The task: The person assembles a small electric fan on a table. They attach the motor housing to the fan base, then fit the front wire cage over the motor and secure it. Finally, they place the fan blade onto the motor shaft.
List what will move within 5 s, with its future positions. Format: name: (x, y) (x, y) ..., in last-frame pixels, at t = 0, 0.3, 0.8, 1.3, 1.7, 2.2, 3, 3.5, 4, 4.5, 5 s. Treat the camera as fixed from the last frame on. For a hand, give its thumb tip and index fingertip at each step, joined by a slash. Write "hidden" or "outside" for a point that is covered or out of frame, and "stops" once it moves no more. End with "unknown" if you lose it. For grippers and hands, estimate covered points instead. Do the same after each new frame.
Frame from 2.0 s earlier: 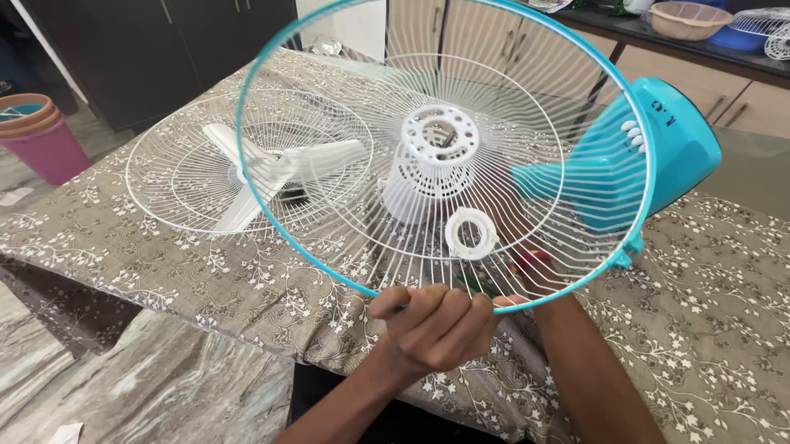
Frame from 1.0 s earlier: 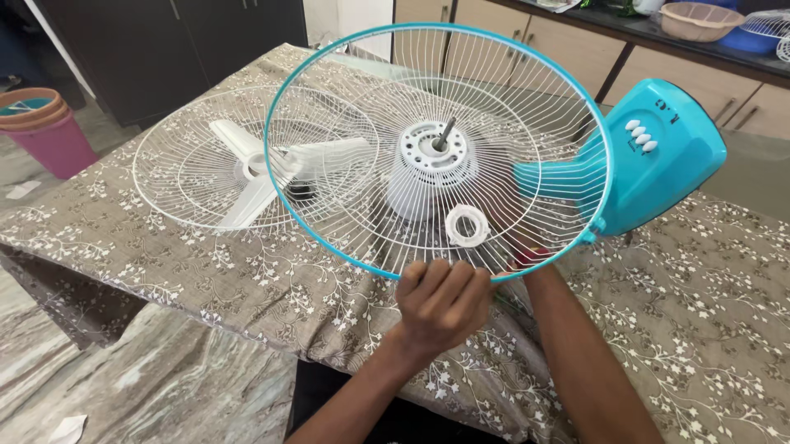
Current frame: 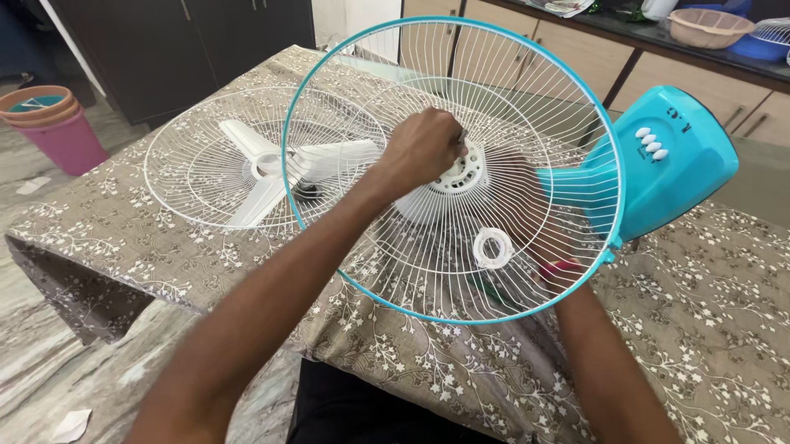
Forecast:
left hand: (459, 148)/(451, 151) (465, 148)/(450, 154) (461, 158)/(446, 163) (460, 177)/(460, 169) (461, 169)/(449, 167) (464, 165)/(453, 162) stops
right hand: (507, 212)/(514, 188) (567, 193)/(568, 171) (586, 174)/(587, 156) (591, 137)/(595, 108) (572, 115)/(591, 87) (602, 168)/(616, 153) (602, 162)/(577, 142) (582, 148)/(593, 110) (595, 215)/(618, 173) (565, 163)/(583, 116) (594, 167)/(586, 123)

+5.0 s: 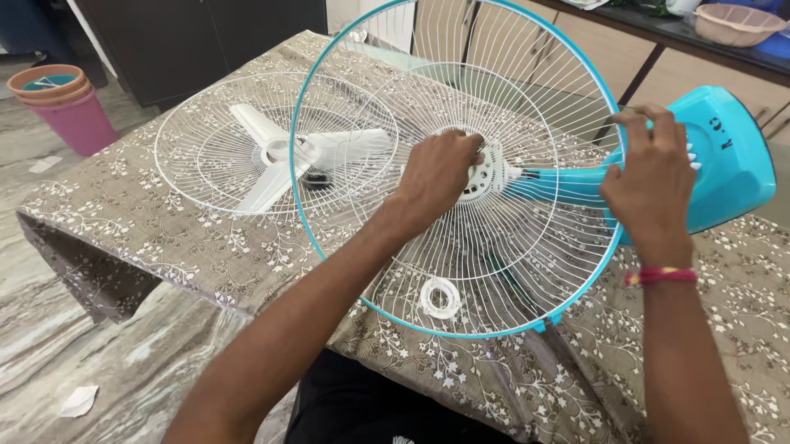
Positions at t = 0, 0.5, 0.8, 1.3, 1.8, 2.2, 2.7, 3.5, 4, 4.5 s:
white plastic lock nut: (439, 297) (439, 297) (439, 297) (439, 297) (439, 297) (439, 297) (439, 297) (439, 297) (439, 297) (415, 285)
left hand: (484, 155)/(472, 156) (447, 198)/(473, 123) (454, 193)/(466, 138) (447, 198)/(455, 125) (446, 195)/(454, 127) (446, 200)/(457, 133) (445, 194)/(459, 130) (440, 189)/(471, 146) (441, 186)/(466, 151) (439, 189)/(467, 155)
right hand: (619, 164)/(614, 118) (464, 162)/(477, 143) (464, 147)/(471, 141) (486, 151)/(495, 136) (443, 275)/(432, 238) (462, 221)/(459, 206) (469, 156)/(471, 131) (490, 154)/(491, 133) (463, 303)/(420, 263) (429, 298)/(406, 277)

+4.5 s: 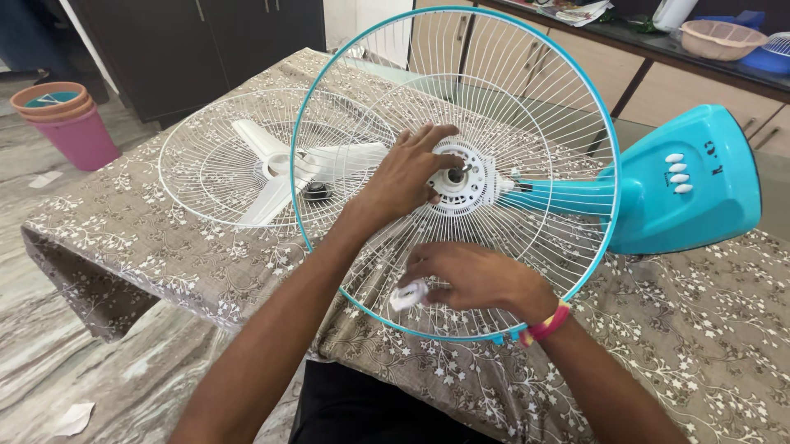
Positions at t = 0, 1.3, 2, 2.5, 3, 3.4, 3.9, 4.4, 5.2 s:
white plastic lock nut: (409, 295) (457, 169) (457, 171) (453, 170) (452, 170) (452, 172) (452, 174) (451, 176) (450, 180)
left hand: (434, 201)/(461, 168) (439, 201)/(447, 114) (438, 203)/(450, 148) (442, 192)/(446, 151) (457, 212)/(442, 148) (438, 180)/(441, 147) (448, 202)/(445, 149) (446, 204)/(444, 151) (421, 186)/(440, 147)
right hand: (426, 309)/(402, 288) (453, 194)/(465, 151) (456, 192)/(467, 156) (461, 194)/(477, 180) (457, 198)/(481, 149) (476, 181)/(485, 157) (469, 196)/(475, 162) (466, 204)/(465, 159) (462, 204)/(471, 155)

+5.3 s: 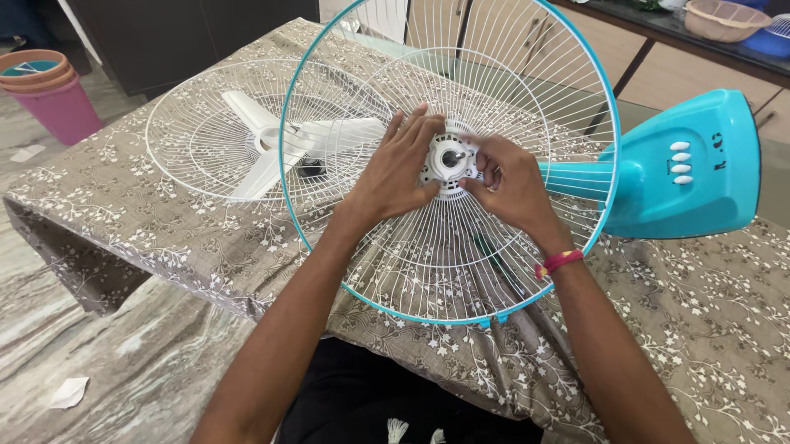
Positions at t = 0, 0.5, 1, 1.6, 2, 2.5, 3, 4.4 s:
teal fan base with motor: (641, 179) (640, 177) (638, 178) (640, 183) (643, 183) (645, 191) (646, 200) (648, 203)
left hand: (429, 183)/(435, 135) (424, 160)/(437, 128) (423, 163)/(435, 122) (423, 157)/(435, 126) (432, 178)/(435, 146) (430, 192)/(438, 132) (420, 159)/(430, 137) (439, 203)/(423, 149)
right hand: (461, 187)/(467, 138) (460, 192)/(463, 145) (457, 193)/(458, 136) (457, 195)/(466, 166) (460, 192)/(451, 136) (456, 193)/(466, 157) (456, 192)/(460, 157) (440, 179)/(457, 149)

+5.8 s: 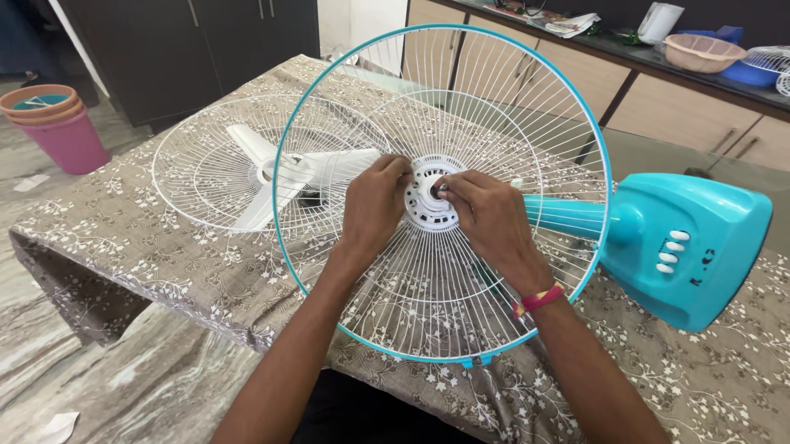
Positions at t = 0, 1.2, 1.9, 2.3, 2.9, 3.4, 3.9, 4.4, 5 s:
left hand: (410, 176)/(408, 173) (424, 214)/(407, 177) (455, 235)/(409, 173) (449, 212)/(405, 174) (431, 207)/(412, 175) (416, 189)/(410, 182) (445, 204)/(415, 179) (412, 199)/(418, 176) (422, 201)/(407, 174)
right hand: (445, 193)/(443, 185) (445, 190)/(444, 181) (443, 195)/(442, 185) (445, 196)/(442, 186) (445, 193)/(442, 184) (444, 193)/(440, 185) (444, 193)/(439, 184) (441, 201)/(438, 180) (435, 215)/(461, 189)

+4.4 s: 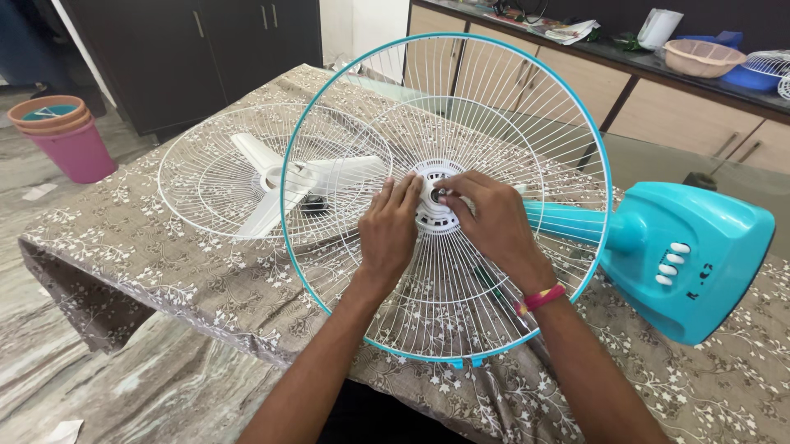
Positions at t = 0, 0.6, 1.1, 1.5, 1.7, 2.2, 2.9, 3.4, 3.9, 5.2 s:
left hand: (415, 202)/(420, 179) (425, 204)/(410, 177) (424, 206)/(414, 179) (411, 191)/(414, 181) (413, 190)/(416, 177) (373, 218)/(373, 204) (429, 214)/(419, 188) (417, 202)/(425, 186) (461, 213)/(424, 189) (425, 216)/(431, 185)
right hand: (443, 204)/(440, 183) (438, 218)/(463, 192) (448, 223)/(442, 170) (455, 212)/(454, 177) (448, 213)/(460, 176) (447, 215)/(466, 194) (447, 222)/(465, 199) (446, 221)/(463, 199) (468, 214)/(450, 176) (450, 236)/(464, 204)

